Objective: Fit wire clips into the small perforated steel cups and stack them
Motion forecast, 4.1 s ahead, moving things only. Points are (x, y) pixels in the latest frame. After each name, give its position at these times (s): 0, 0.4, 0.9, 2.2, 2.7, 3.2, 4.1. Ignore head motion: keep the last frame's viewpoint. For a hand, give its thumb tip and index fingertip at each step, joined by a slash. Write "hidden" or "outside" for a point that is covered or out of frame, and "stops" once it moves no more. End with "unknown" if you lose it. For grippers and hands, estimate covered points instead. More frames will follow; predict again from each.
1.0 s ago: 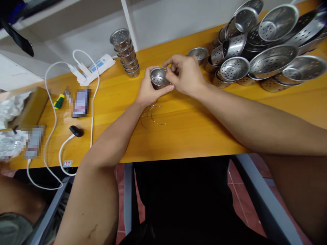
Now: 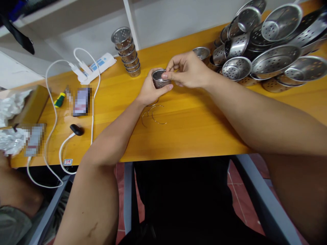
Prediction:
small perforated steel cup: (160, 78) (160, 77) (157, 74) (175, 53) (199, 46) (200, 47) (204, 48)
left hand: (169, 87)/(163, 71) (169, 88)/(163, 70) (166, 83)/(155, 61) (165, 85)/(153, 60) (165, 84)/(157, 63) (160, 76)/(149, 61) (142, 69)/(133, 62)
right hand: (159, 78)/(167, 75) (160, 80)/(167, 77) (159, 73)/(163, 67) (173, 66)/(168, 66) (197, 53)/(198, 52) (185, 59)/(185, 44) (171, 80)/(166, 72)

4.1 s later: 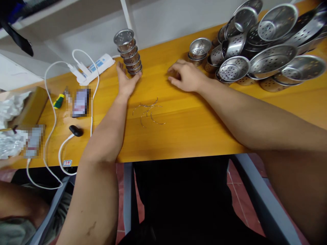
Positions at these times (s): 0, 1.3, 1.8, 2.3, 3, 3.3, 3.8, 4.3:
small perforated steel cup: (124, 40) (164, 58) (176, 44) (172, 61) (169, 57) (153, 67) (142, 63) (147, 68)
small perforated steel cup: (128, 52) (160, 71) (171, 59) (172, 71) (168, 70) stops
small perforated steel cup: (131, 60) (158, 77) (166, 66) (171, 75) (168, 77) (168, 77) (168, 77) hidden
pair of nested steel cups: (134, 69) (153, 82) (147, 74) (131, 67) (128, 68) stops
left hand: (140, 70)/(132, 63) (162, 89)/(159, 69) (156, 86)/(145, 67) (134, 67)/(124, 55) (155, 81)/(149, 59) (157, 80)/(146, 56) (152, 73)/(135, 55) (156, 76)/(143, 58)
right hand: (169, 81)/(164, 73) (150, 88)/(155, 41) (161, 68)/(170, 34) (160, 80)/(164, 57) (159, 73)/(164, 53) (155, 93)/(150, 63) (155, 87)/(154, 75) (155, 111)/(151, 107)

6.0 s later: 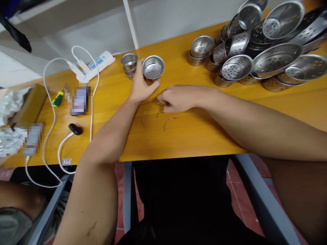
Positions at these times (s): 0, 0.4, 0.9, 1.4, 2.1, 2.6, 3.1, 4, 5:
small perforated steel cup: (153, 68) (153, 68) (152, 67) (155, 71) (161, 73) (163, 73) (164, 72) (161, 74) (161, 73)
curved wire clip: (160, 103) (159, 93) (175, 57) (174, 54) (173, 70) (171, 67) (171, 66) (164, 71) (162, 73)
right hand: (165, 108)/(167, 108) (155, 96)/(158, 96) (167, 52)/(167, 48) (169, 53)/(172, 57) (167, 68)/(172, 64) (165, 71)/(171, 66) (167, 70)/(170, 65) (158, 76)/(168, 70) (158, 78)/(167, 73)

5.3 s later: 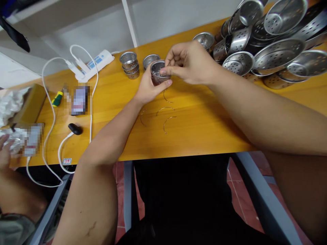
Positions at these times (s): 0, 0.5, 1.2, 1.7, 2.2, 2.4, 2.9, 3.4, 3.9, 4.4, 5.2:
small perforated steel cup: (160, 71) (157, 69) (157, 68) (160, 69) (212, 26) (205, 38) (207, 36) stops
small perforated steel cup: (150, 61) (150, 61) (150, 61) (150, 61) (150, 61) (150, 61) (150, 63) (147, 69) (149, 70) (146, 66) (154, 68)
small perforated steel cup: hidden hidden hidden hidden (153, 73) (153, 73) (153, 73) (150, 78) (151, 79) (144, 75) (144, 75)
curved wire clip: (164, 95) (164, 95) (164, 95) (164, 95) (164, 95) (164, 95) (164, 95) (165, 95) (169, 100) (168, 93) (169, 77)
left hand: (166, 85)/(163, 63) (165, 80)/(159, 52) (164, 77)/(154, 49) (164, 82)/(154, 53) (158, 75)/(148, 53) (158, 75)/(148, 54) (157, 79)/(149, 68) (158, 74)/(142, 59) (158, 78)/(143, 62) (157, 71)/(142, 56) (168, 77)/(154, 59)
right hand: (157, 75)/(165, 71) (159, 67)/(164, 66) (156, 86)/(157, 76) (163, 81)/(160, 65) (205, 42)/(210, 32) (198, 51)/(209, 43) (184, 74)/(175, 66) (170, 96)/(172, 94) (174, 101)/(175, 98) (172, 97)/(175, 95) (168, 88)/(168, 84)

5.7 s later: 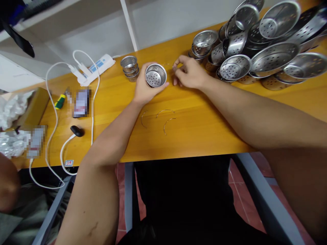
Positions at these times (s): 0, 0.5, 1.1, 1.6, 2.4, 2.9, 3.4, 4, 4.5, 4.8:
small perforated steel cup: (155, 76) (167, 80) (160, 77) (159, 76) (162, 78) (158, 78) (158, 77) (157, 75) stops
curved wire clip: (173, 69) (177, 59) (181, 44) (169, 70) (167, 72) (164, 75) (163, 76) hidden hidden hidden
left hand: (169, 84)/(155, 65) (175, 94)/(169, 71) (166, 89)/(160, 67) (167, 89)/(158, 67) (169, 90)/(161, 68) (166, 85)/(163, 71) (168, 88)/(161, 71) (166, 85)/(157, 62) (163, 82)/(151, 57) (162, 82)/(151, 59)
right hand: (168, 67)/(164, 68) (168, 60)/(170, 60) (172, 46)/(178, 49) (166, 72)/(164, 73) (159, 75)/(164, 73) (166, 78)/(165, 74) (161, 82)/(165, 76) (159, 82)/(161, 65) (158, 86)/(160, 75) (159, 87)/(160, 78)

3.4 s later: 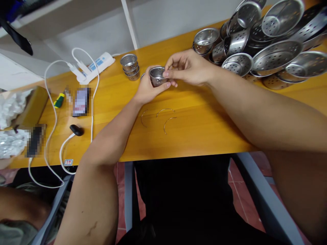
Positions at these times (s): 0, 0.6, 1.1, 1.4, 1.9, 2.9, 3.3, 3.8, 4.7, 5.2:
small perforated steel cup: (158, 76) (157, 73) (154, 70) (156, 71) (157, 71) hidden hidden (205, 67) stops
small perforated steel cup: (145, 77) (145, 77) (145, 77) (145, 77) (145, 77) (145, 77) (150, 76) (149, 71) stops
curved wire clip: (165, 110) (165, 110) (165, 110) (165, 110) (165, 110) (165, 110) (165, 110) (162, 111) (167, 112) (163, 100)
curved wire clip: (167, 121) (167, 121) (167, 121) (167, 121) (167, 121) (167, 121) (167, 121) (155, 119) stops
left hand: (169, 87)/(162, 69) (167, 84)/(157, 60) (164, 81)/(152, 55) (162, 81)/(151, 57) (165, 83)/(153, 60) (158, 75)/(148, 59) (156, 79)/(146, 66) (152, 73)/(143, 62) (156, 75)/(147, 63) (156, 75)/(145, 62)
right hand: (161, 80)/(166, 74) (160, 80)/(162, 63) (158, 85)/(160, 73) (159, 85)/(161, 76) (158, 91)/(152, 77) (186, 76)/(178, 74) (177, 79)/(182, 68) (164, 115)/(161, 113) (173, 112)/(171, 112) (167, 105)/(165, 104)

